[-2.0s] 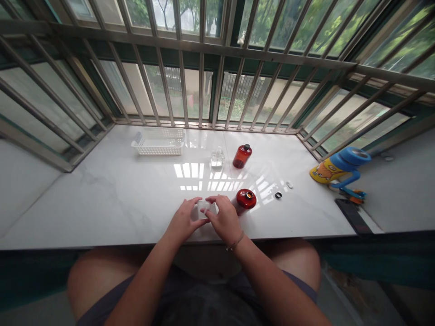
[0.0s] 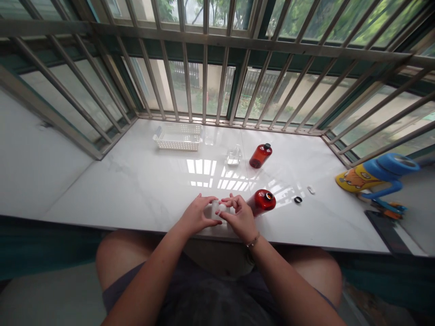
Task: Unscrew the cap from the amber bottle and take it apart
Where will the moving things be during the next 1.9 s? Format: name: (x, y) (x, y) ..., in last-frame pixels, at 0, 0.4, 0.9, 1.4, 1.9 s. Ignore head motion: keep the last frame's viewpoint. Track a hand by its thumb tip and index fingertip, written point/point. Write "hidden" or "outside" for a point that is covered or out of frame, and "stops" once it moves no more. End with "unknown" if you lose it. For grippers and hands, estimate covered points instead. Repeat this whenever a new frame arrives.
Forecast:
right hand: (218, 212)/(233, 209) (218, 217)/(232, 211) (218, 216)/(229, 198) (222, 212)/(231, 191) (222, 206)/(232, 184)

